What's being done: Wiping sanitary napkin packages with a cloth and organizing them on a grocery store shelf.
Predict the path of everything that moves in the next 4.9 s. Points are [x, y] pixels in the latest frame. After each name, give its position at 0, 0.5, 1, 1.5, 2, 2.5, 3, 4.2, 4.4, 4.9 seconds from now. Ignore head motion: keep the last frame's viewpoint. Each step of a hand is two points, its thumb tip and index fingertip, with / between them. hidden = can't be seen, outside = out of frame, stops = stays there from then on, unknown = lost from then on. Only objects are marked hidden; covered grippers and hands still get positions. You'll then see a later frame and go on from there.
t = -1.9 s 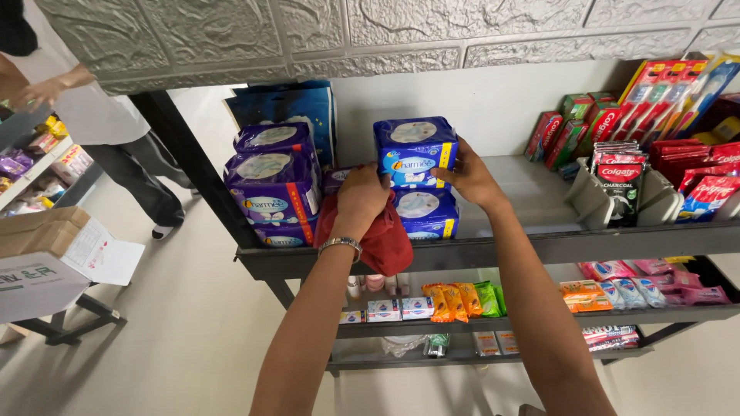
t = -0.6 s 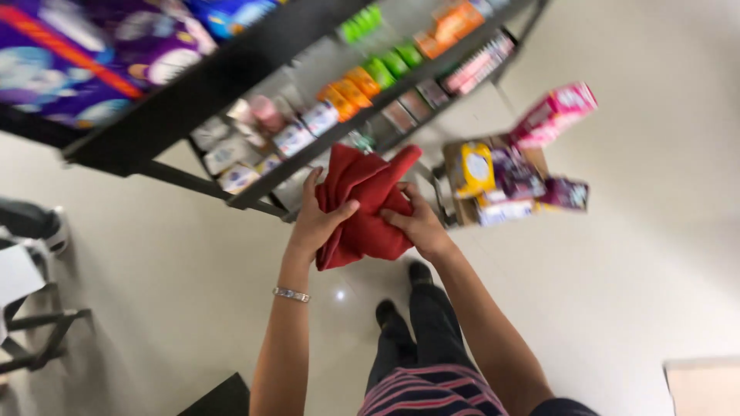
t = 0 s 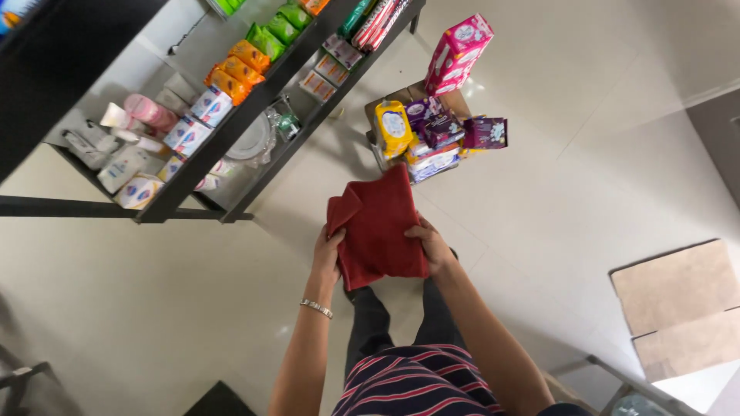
red cloth: [377, 229] [466, 211] [479, 212] [514, 141] [506, 79] [544, 38] [355, 67] [7, 300] [31, 289] [192, 214]
pink Sisters napkin pack: [466, 40] [466, 40] [466, 40] [466, 40] [466, 40] [466, 29] [405, 151] [14, 404] [112, 333] [241, 286]
left hand: [343, 229]/[339, 218] [433, 212]/[420, 201] [439, 210]/[429, 203] [462, 133]/[447, 114] [473, 52]/[455, 5] [466, 22]/[439, 16] [410, 140]/[374, 128] [54, 399]/outside [121, 348]/[46, 325] [210, 322]/[218, 273]
right hand: [403, 235]/[392, 212] [495, 211]/[475, 209] [506, 213]/[487, 212] [546, 128]/[521, 133] [528, 62]/[509, 74] [548, 40]/[531, 50] [401, 112]/[394, 126] [59, 352]/[39, 312] [67, 306]/[74, 271] [293, 241]/[262, 231]

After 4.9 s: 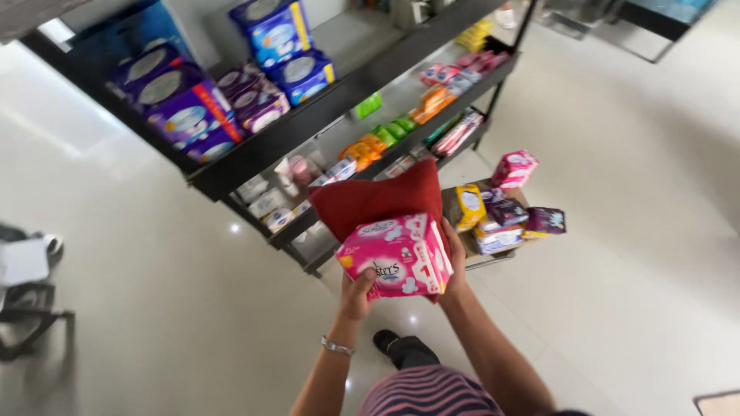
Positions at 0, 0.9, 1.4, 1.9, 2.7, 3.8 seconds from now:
red cloth: [379, 199] [582, 154] [530, 144] [429, 183] [436, 163] [435, 57]
pink Sisters napkin pack: [395, 257] [525, 213] [513, 196] [482, 191] [399, 138] [373, 32]
left hand: [373, 275]/[375, 249] [559, 215]/[542, 174] [504, 205]/[489, 187] [524, 227]/[488, 199] [414, 148]/[377, 127] [376, 42]/[354, 18]
right hand: [444, 224]/[417, 220] [561, 208]/[561, 169] [586, 155]/[554, 154] [494, 202]/[479, 196] [445, 134]/[437, 129] [404, 19]/outside

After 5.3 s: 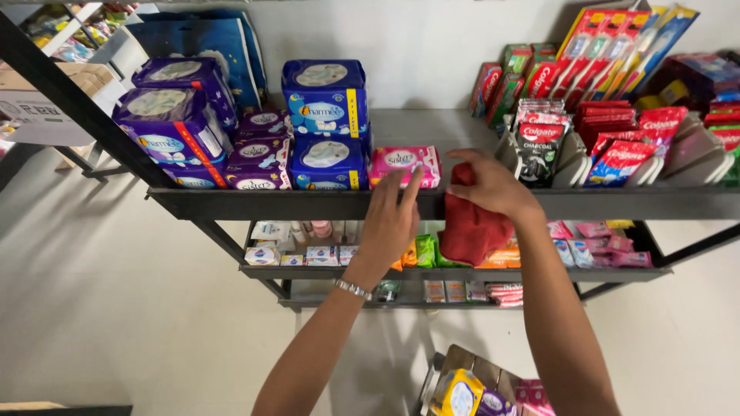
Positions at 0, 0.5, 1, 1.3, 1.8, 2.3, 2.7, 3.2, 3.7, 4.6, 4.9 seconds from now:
red cloth: [472, 225] [488, 413] outside outside outside outside outside outside outside outside outside
pink Sisters napkin pack: [534, 395] [534, 395] [534, 395] [534, 395] outside outside outside outside outside outside outside
left hand: [410, 209]/[415, 174] [487, 379]/[488, 382] outside outside/[580, 384] outside/[609, 405] outside outside outside outside outside outside
right hand: [453, 193]/[454, 158] outside/[548, 393] outside outside outside outside outside outside outside outside outside

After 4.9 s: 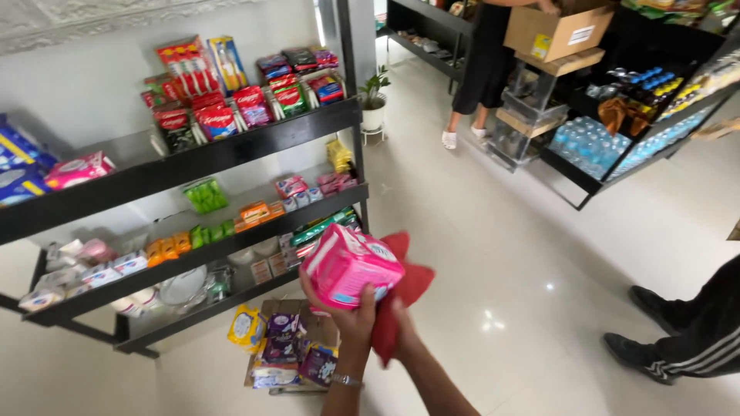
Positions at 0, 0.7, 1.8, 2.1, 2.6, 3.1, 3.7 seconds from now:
red cloth: [400, 291] [210, 321] [244, 252] [205, 260] [116, 248] [159, 254] [153, 217]
pink Sisters napkin pack: [353, 267] [114, 371] [177, 267] [142, 266] [44, 243] [32, 229] [93, 186]
left hand: [368, 285]/[314, 269] [126, 399]/[73, 371] [152, 293]/[139, 230] [115, 293]/[110, 225] [20, 269]/outside [33, 249]/outside [85, 208]/[54, 175]
right hand: [400, 295]/[378, 278] [184, 345]/[178, 339] [224, 282]/[231, 265] [165, 290]/[201, 259] [93, 260]/[121, 236] [168, 252]/[170, 233] [120, 194]/[137, 184]

